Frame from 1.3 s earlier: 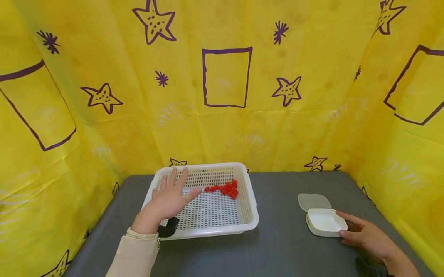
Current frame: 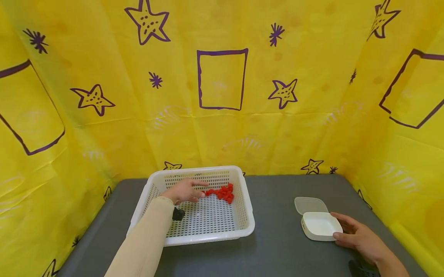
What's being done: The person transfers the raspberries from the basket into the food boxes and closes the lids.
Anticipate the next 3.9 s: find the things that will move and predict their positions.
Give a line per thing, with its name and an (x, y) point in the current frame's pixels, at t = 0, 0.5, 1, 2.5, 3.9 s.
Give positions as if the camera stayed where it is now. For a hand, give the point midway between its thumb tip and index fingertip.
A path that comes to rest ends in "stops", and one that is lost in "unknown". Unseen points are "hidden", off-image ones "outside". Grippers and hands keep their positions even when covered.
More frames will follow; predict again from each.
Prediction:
red raspberry: (202, 193) (202, 193) hidden (202, 196) (260, 172)
left hand: (204, 192) (203, 194) (201, 195) (199, 200) (260, 173)

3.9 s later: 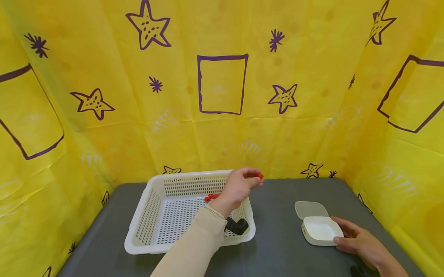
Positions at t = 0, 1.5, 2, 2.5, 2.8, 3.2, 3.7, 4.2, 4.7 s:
red raspberry: (260, 176) (310, 236) stops
left hand: (260, 177) (312, 228) (321, 200) (251, 148) (221, 162) (212, 184) (207, 196) (204, 202) (204, 206)

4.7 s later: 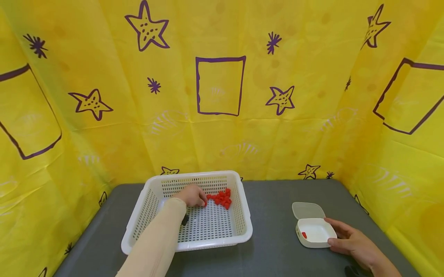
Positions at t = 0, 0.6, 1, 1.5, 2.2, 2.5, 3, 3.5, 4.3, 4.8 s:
red raspberry: (205, 204) (204, 207) (207, 203) (228, 189) (267, 183) (291, 201) (309, 225) (313, 235) (323, 237) (323, 237)
left hand: (202, 206) (202, 208) (202, 205) (223, 193) (268, 184) (291, 203) (308, 228) (315, 227) (307, 173) (229, 162)

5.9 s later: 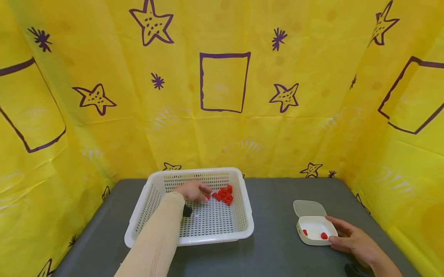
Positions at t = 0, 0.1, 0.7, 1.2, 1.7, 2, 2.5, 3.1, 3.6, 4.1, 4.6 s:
red raspberry: (207, 197) (207, 198) (206, 199) (215, 184) (234, 172) (260, 176) (298, 204) (307, 223) (317, 236) stops
left hand: (207, 198) (206, 200) (204, 202) (213, 187) (233, 173) (259, 177) (297, 207) (307, 226) (310, 224) (317, 193) (253, 150)

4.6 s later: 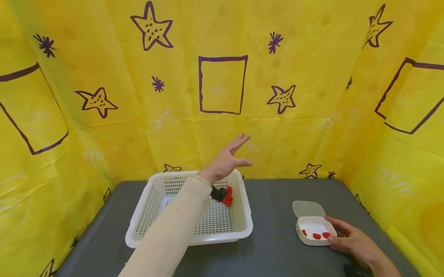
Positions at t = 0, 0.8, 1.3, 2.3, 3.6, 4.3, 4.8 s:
red raspberry: (215, 196) (215, 196) (215, 196) (211, 199) (248, 170) (294, 204) (303, 221)
left hand: (251, 150) (212, 189) (213, 200) (209, 202) (248, 171) (295, 205) (305, 225)

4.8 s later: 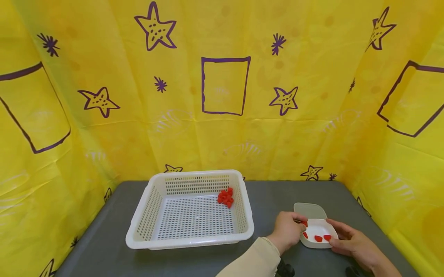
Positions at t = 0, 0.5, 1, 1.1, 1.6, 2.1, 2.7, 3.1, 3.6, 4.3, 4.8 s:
red raspberry: (305, 223) (309, 235) hidden hidden hidden hidden hidden hidden hidden hidden hidden
red raspberry: (220, 200) (220, 200) (220, 200) (220, 200) (220, 200) (220, 200) (219, 200) (215, 199) (215, 199) (212, 197) (215, 179)
left hand: (307, 227) (310, 228) (325, 210) (327, 198) (256, 162) (221, 189) (215, 204) (212, 204) (213, 206) (209, 199) (214, 180)

